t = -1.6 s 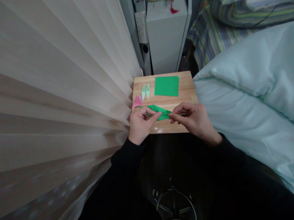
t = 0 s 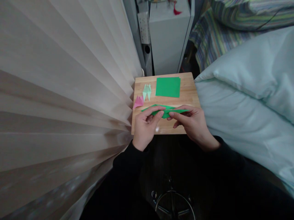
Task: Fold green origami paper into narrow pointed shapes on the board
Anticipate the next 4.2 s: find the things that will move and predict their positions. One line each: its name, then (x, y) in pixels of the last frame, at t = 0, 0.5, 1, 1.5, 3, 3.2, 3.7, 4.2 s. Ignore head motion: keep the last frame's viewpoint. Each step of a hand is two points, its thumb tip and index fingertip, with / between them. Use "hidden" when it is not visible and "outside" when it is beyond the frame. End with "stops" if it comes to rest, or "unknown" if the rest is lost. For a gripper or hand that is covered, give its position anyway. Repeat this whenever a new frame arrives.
folded green origami paper: (166, 111) (166, 112) (166, 113) (166, 113) (162, 110) (168, 110) (171, 130) (172, 129)
left hand: (165, 111)/(166, 109) (164, 113)/(164, 109) (165, 114)/(164, 109) (164, 114)/(164, 109) (163, 112)/(155, 100) (165, 112)/(164, 109) (172, 118)/(168, 117) (168, 116)/(166, 117)
right hand: (168, 114)/(171, 114) (168, 115)/(171, 114) (168, 114)/(170, 115) (168, 113)/(170, 115) (177, 105)/(177, 108) (181, 103)/(184, 105) (168, 118)/(172, 116) (165, 117)/(169, 120)

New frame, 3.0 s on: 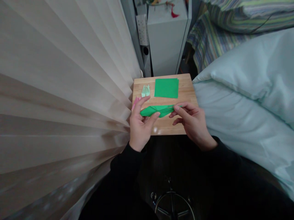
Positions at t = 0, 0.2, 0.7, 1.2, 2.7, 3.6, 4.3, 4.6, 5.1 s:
folded green origami paper: (161, 111) (167, 110) (170, 130) (170, 130) (168, 133) (165, 132) (164, 135) stops
left hand: (161, 113)/(154, 101) (164, 113)/(163, 110) (171, 119)/(167, 118) (167, 117)/(164, 118) (164, 116)/(159, 116) (165, 117)/(160, 120) stops
right hand: (175, 106)/(175, 109) (179, 104)/(182, 106) (166, 119)/(170, 116) (163, 118)/(168, 120) (161, 120)/(163, 124) (160, 120)/(163, 124) stops

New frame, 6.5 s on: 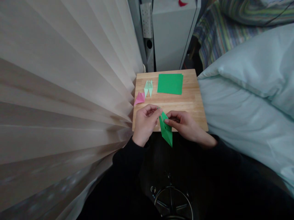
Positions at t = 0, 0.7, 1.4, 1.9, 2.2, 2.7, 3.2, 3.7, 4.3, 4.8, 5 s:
folded green origami paper: (166, 128) (165, 114) (165, 115) (168, 113) (169, 113) (170, 116) (170, 116) (167, 118) (167, 123) (166, 115) (168, 113)
left hand: (166, 109)/(161, 113) (164, 108)/(162, 108) (165, 109)/(157, 103) (171, 115)/(167, 111) (172, 116)/(166, 112) (171, 116)/(165, 113) (169, 114)/(163, 113) (168, 113)/(162, 106) (167, 110)/(161, 115) (147, 97)/(154, 104) (163, 108)/(168, 113)
right hand: (162, 121)/(165, 124) (167, 116)/(168, 112) (164, 118)/(168, 112) (168, 115)/(170, 111) (167, 117)/(171, 113) (170, 119)/(173, 114) (171, 112)/(172, 117) (166, 118)/(169, 116) (164, 120)/(167, 122) (167, 116)/(168, 119) (173, 114)/(168, 116)

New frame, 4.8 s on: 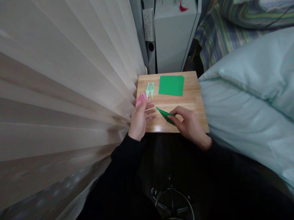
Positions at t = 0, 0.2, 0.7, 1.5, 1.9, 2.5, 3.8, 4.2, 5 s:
folded green origami paper: (167, 116) (169, 114) (169, 108) (173, 108) (170, 108) (170, 109) (168, 116) stops
left hand: (149, 98)/(156, 105) (165, 109)/(169, 114) (163, 112)/(163, 110) (169, 111)/(165, 112) (167, 109)/(161, 111) (168, 110)/(160, 114) (169, 111)/(163, 111) (172, 114)/(168, 114) (169, 109)/(166, 112)
right hand: (168, 117)/(169, 120) (174, 115)/(169, 117) (171, 118)/(169, 99) (172, 117)/(173, 111) (173, 113)/(176, 114) (172, 111)/(178, 115) (170, 116)/(168, 116) (171, 115)/(169, 113) (167, 118)/(174, 113)

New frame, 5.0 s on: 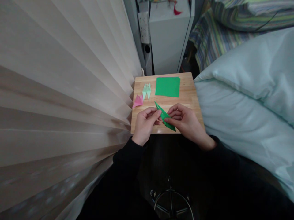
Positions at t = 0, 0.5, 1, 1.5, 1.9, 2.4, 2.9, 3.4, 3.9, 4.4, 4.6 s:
left hand: (164, 111)/(161, 114) (165, 112)/(160, 113) (165, 112)/(162, 111) (163, 110)/(161, 111) (161, 109)/(159, 111) (158, 107)/(156, 109) (163, 113)/(163, 112) (168, 117)/(168, 114) (171, 118)/(167, 115) (168, 117)/(166, 116) (167, 117)/(166, 116)
right hand: (163, 120)/(170, 114) (165, 117)/(163, 115) (166, 118)/(165, 119) (167, 116)/(166, 119) (166, 117)/(166, 119) (165, 116)/(166, 118) (166, 113)/(168, 113) (166, 114)/(171, 117) (167, 113)/(172, 115) (166, 114)/(170, 115) (168, 111)/(172, 113)

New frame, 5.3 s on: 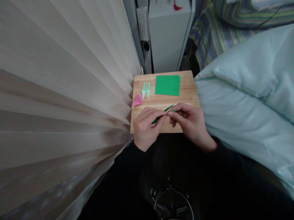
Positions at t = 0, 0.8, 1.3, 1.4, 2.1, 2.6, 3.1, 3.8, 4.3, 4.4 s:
folded green origami paper: (162, 115) (160, 127) (158, 127) (159, 126) (168, 122) (169, 124) (169, 126) (169, 125) (166, 128) (169, 129)
left hand: (166, 116)/(169, 116) (170, 119)/(166, 115) (168, 119)/(165, 116) (167, 118)/(165, 114) (165, 111)/(162, 114) (165, 113)/(162, 116) (163, 111)/(159, 114) (166, 114)/(163, 115) (156, 106)/(153, 108) (162, 111)/(158, 109)
right hand: (167, 113)/(169, 114) (166, 111)/(171, 116) (178, 102)/(183, 110) (178, 103)/(181, 108) (164, 115)/(168, 114) (160, 119)/(162, 122) (158, 120)/(161, 124) (160, 119)/(163, 123) (157, 123)/(162, 127) (158, 123)/(162, 126)

